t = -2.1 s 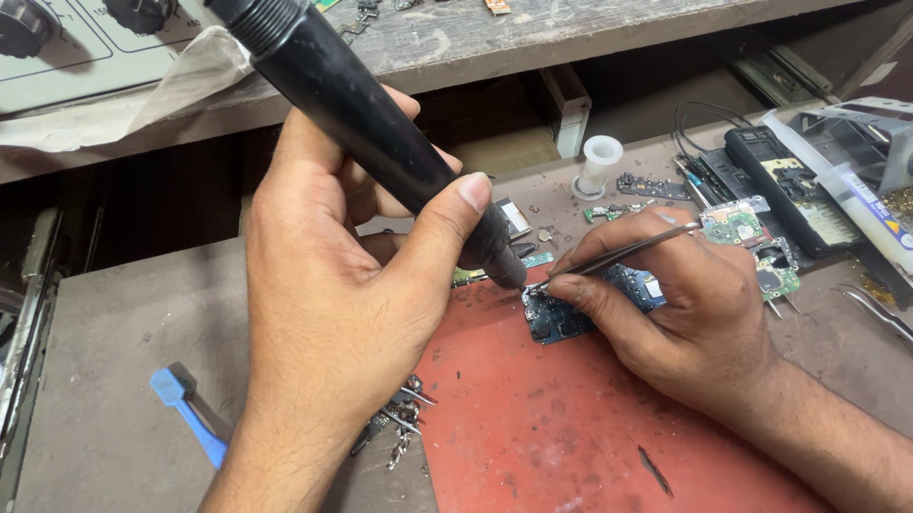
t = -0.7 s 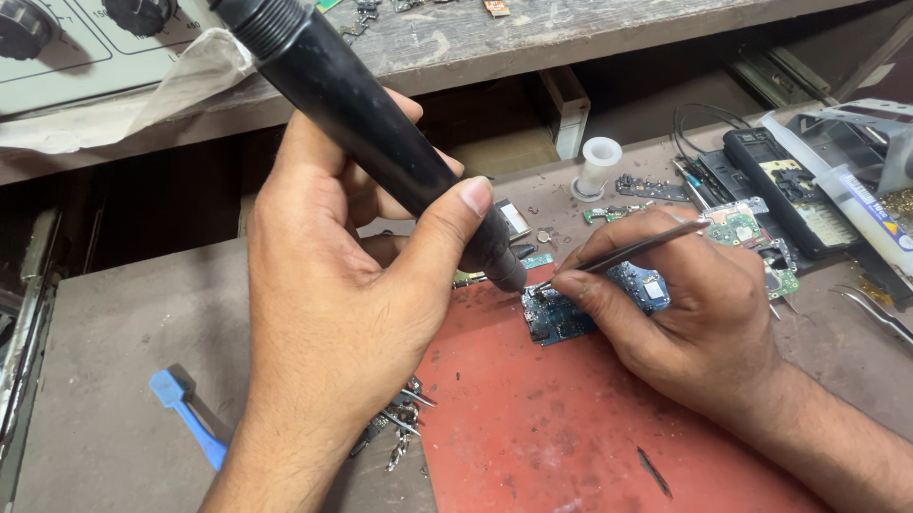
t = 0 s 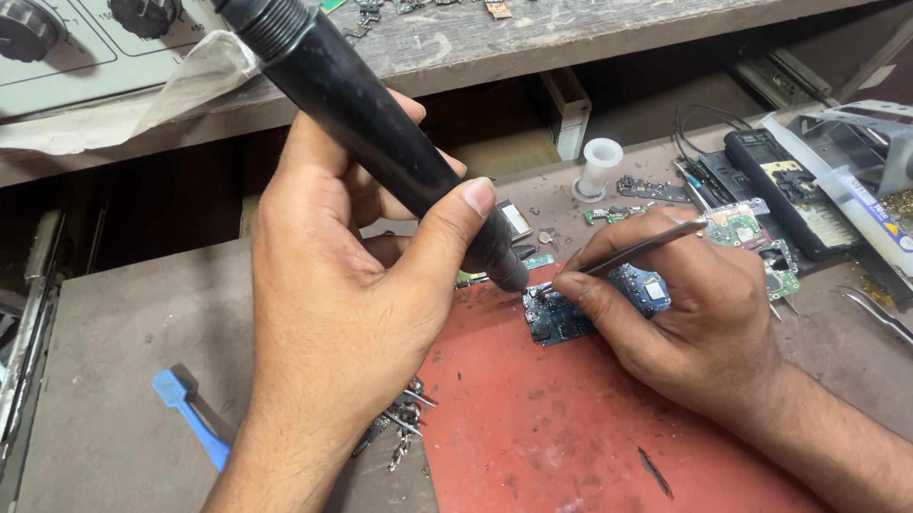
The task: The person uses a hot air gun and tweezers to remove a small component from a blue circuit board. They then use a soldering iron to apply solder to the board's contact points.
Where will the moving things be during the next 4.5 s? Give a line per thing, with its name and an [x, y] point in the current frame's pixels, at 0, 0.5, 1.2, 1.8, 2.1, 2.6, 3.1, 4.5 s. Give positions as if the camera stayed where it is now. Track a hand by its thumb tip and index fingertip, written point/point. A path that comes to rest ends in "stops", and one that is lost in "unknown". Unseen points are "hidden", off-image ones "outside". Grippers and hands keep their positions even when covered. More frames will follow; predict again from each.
metal tweezers: [622, 256] [619, 247] [616, 248] [707, 249] [687, 265] [714, 283] [692, 286] [697, 292]
right hand: [568, 279]/[585, 262] [573, 277]/[589, 245] [567, 279]/[586, 251] [637, 293]/[654, 260] [633, 299]/[652, 275] [681, 327]/[667, 293] [667, 330]/[653, 305] [666, 336]/[659, 311]

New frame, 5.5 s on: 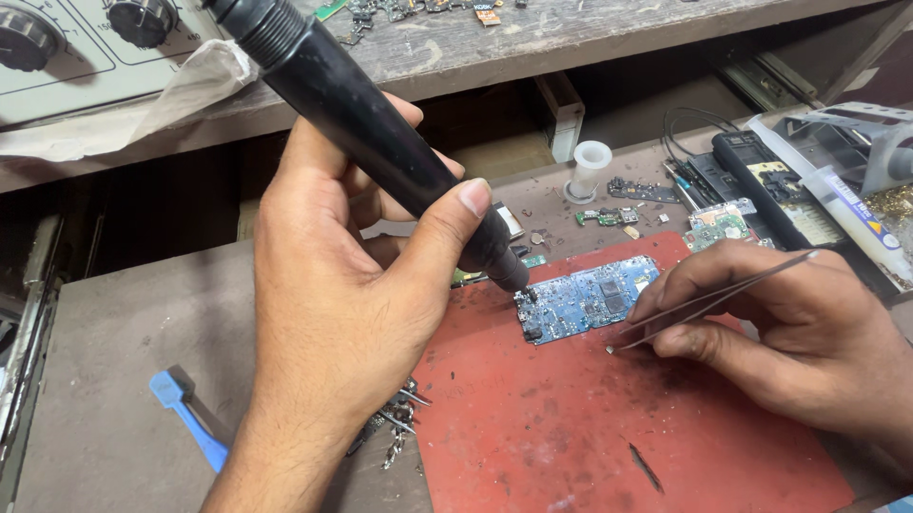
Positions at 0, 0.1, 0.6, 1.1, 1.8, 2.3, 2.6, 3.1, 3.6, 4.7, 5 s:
metal tweezers: [712, 301] [708, 299] [727, 297] [726, 311] [753, 336] [808, 321] [674, 378] [640, 385] [735, 317] [732, 317] [733, 327]
right hand: [668, 336]/[664, 315] [665, 335]/[661, 315] [693, 334]/[679, 309] [680, 347]/[670, 323] [697, 355]/[707, 338] [766, 307]/[742, 302] [632, 372]/[629, 349] [639, 374]/[632, 352] [663, 313]/[660, 297] [669, 351]/[661, 322] [668, 355]/[662, 326]

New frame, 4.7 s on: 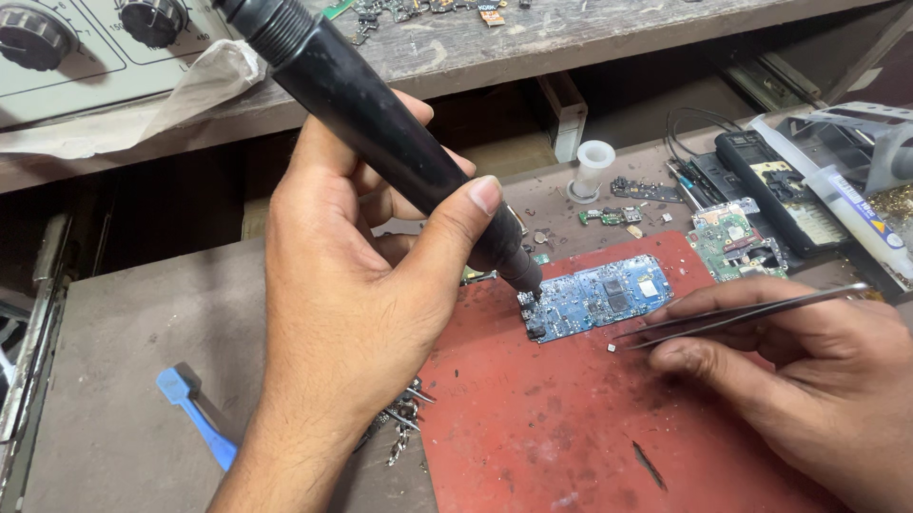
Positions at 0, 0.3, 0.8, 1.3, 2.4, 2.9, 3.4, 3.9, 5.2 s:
metal tweezers: [739, 316] [740, 326] [780, 281] [778, 301] [740, 394] [748, 292] [714, 285] [687, 301] [703, 302]
tiny silver component: [611, 348] [613, 348] [659, 341] hidden [610, 348] [611, 347] [613, 347] stops
right hand: [675, 350]/[667, 321] [674, 354]/[668, 324] [752, 305]/[738, 277] [692, 317]/[697, 310] [647, 387]/[659, 345] [696, 336]/[705, 284] [673, 322]/[658, 298] [668, 342]/[633, 327] [646, 345]/[652, 319]

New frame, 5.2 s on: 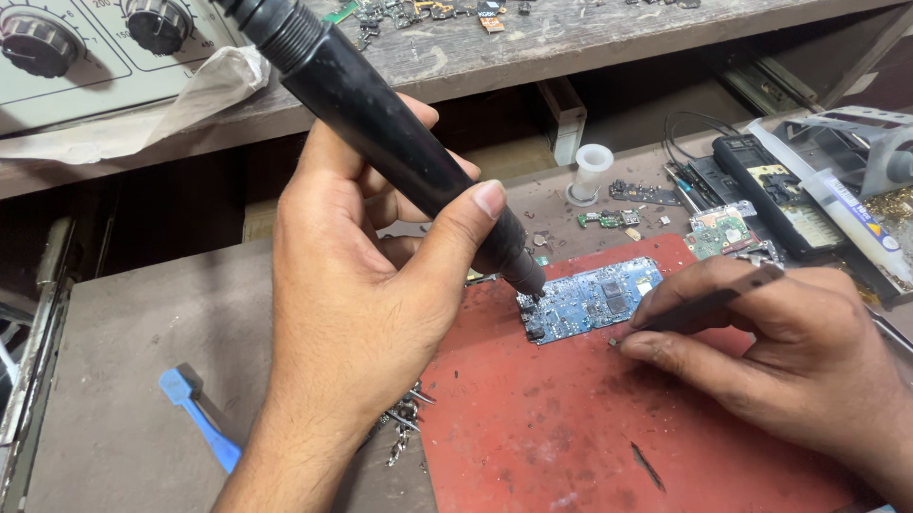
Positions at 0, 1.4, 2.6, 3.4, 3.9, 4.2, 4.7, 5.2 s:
metal tweezers: [699, 305] [718, 273] [650, 215] [618, 228] [607, 232] [610, 230] [598, 239] [596, 241]
tiny silver component: [613, 343] [625, 338] [553, 272] [532, 289] [531, 293] [530, 291] [527, 297] hidden
right hand: [643, 348]/[649, 322] [696, 314]/[668, 287] [618, 252]/[610, 223] [587, 263]/[595, 213] [575, 266]/[580, 206] [576, 266]/[583, 206] [566, 276]/[572, 217] [566, 280]/[569, 220]

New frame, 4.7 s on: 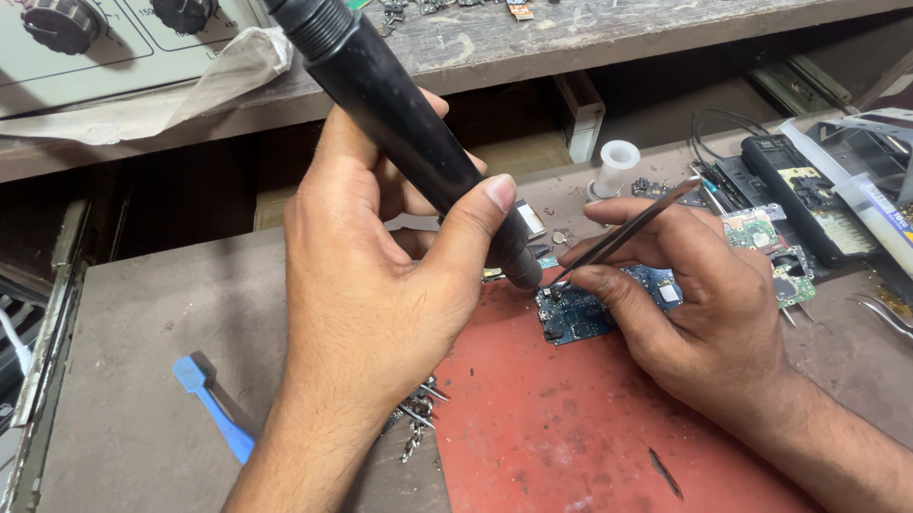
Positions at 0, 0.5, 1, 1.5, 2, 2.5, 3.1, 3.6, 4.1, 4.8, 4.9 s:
metal tweezers: [622, 235] [619, 237] [619, 238] [619, 238] [620, 237] [631, 251] stops
right hand: [587, 272]/[596, 212] [587, 276]/[592, 215] [587, 274]/[595, 220] [586, 275]/[594, 216] [584, 278]/[595, 215] [584, 282]/[595, 259] [585, 279]/[599, 255] [582, 279]/[596, 255] [576, 281]/[591, 256] [579, 280]/[589, 263] [577, 282]/[590, 265]

